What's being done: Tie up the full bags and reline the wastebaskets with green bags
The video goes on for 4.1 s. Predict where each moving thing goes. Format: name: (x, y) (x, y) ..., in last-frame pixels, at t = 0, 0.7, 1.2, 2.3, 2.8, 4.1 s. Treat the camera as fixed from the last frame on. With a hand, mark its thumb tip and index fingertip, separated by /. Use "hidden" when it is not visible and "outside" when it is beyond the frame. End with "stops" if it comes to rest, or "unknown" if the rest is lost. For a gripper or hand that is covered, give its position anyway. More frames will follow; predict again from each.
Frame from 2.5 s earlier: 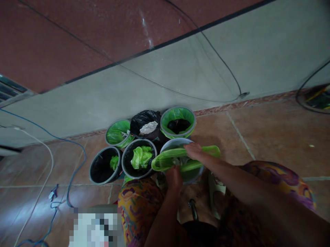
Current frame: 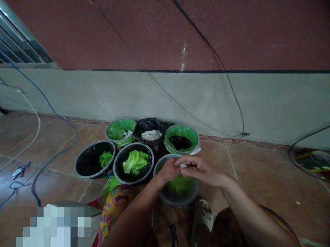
right hand: (182, 170)/(176, 167) (183, 165)/(180, 162) (183, 164)/(178, 162) (190, 163)/(190, 168) (179, 162)/(184, 168) (182, 162)/(177, 162)

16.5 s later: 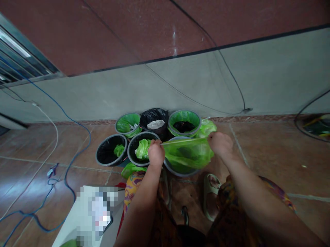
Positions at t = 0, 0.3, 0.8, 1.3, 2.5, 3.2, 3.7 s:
empty green bin liner: (188, 153) (187, 156) (191, 158) (190, 158) (193, 158) (190, 160) (193, 170)
left hand: (160, 145)/(162, 144) (162, 144)/(163, 143) (167, 146)/(170, 145) (159, 145)/(160, 143) (163, 148)/(165, 146) (168, 144)/(167, 137) (172, 151)/(173, 149)
right hand: (212, 138)/(210, 140) (203, 144)/(200, 136) (187, 140)/(186, 143) (202, 139)/(199, 140) (186, 147)/(186, 137) (197, 144)/(197, 148) unknown

